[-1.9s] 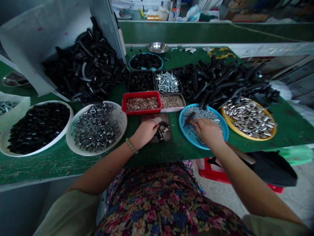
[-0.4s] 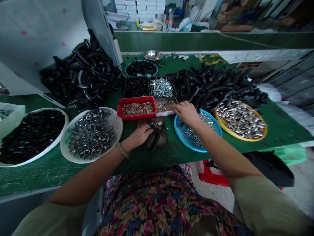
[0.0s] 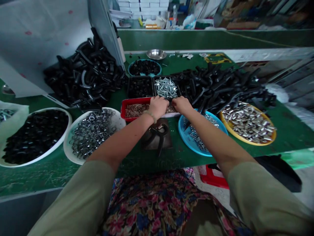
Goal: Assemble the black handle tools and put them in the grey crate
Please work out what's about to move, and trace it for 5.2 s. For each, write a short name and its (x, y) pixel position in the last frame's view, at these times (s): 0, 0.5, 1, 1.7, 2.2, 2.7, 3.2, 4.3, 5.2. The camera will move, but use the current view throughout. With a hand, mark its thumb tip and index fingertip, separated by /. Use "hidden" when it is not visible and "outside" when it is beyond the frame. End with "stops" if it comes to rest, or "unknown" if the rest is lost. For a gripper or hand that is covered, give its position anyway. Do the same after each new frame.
wooden-handled hammer: (210, 136) (210, 136) (210, 136) (210, 136) (210, 136) (203, 141) (184, 132) (168, 156) (179, 145)
left hand: (166, 108)/(164, 109) (170, 102)/(170, 105) (155, 128)/(156, 128) (156, 135)/(156, 135) (157, 139)/(158, 136) (157, 139)/(159, 134) (157, 139)/(159, 134) (163, 100)/(164, 99) (142, 129)/(142, 127)
right hand: (174, 104)/(172, 105) (167, 122)/(166, 123) (162, 125)/(161, 125) (162, 123)/(161, 124) (162, 127)/(160, 126) (196, 136)/(194, 130) (177, 130)/(174, 125) (165, 161)/(166, 162) (172, 144)/(173, 145)

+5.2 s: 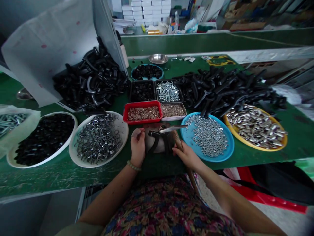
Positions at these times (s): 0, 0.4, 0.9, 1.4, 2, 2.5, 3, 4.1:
wooden-handled hammer: (181, 149) (189, 145) (196, 145) (194, 146) (184, 142) (188, 137) (211, 146) (211, 146)
left hand: (143, 132)/(143, 130) (145, 129)/(146, 127) (160, 131)/(161, 131) (163, 133)/(162, 131) (155, 147)/(154, 136) (139, 148)/(141, 138) (66, 127)/(66, 123) (147, 140)/(148, 135)
right hand: (173, 148)/(174, 149) (181, 145)/(182, 147) (187, 146)/(189, 148) (185, 147)/(187, 148) (181, 144)/(178, 136) (186, 140)/(186, 135) (165, 143)/(174, 144) (171, 140)/(165, 144)

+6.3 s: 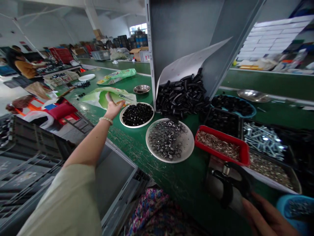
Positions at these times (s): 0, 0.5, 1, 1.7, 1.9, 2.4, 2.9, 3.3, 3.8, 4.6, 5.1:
green and white plastic bag of screws: hidden (98, 92) (112, 100) (112, 100) (112, 100) (112, 100) (112, 100) (112, 100) (112, 100) (112, 100) hidden
silver bolt: hidden hidden hidden hidden hidden hidden (302, 155) (282, 181) (259, 188) (247, 190) (261, 211)
small black plastic sleeve: hidden hidden hidden hidden hidden hidden hidden (273, 174) (256, 182) (252, 199) (267, 228)

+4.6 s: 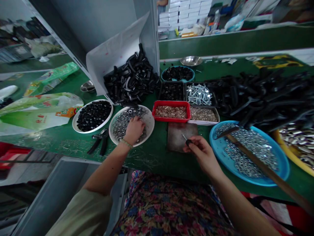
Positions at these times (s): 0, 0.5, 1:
silver bolt: (185, 138) (190, 148) (253, 168)
small black plastic sleeve: (188, 142) (194, 156) (258, 178)
left hand: (147, 125)/(146, 125) (183, 141)/(179, 130) (257, 171)/(252, 151)
right hand: (189, 142)/(189, 140) (200, 162)/(191, 155) (262, 185)/(256, 169)

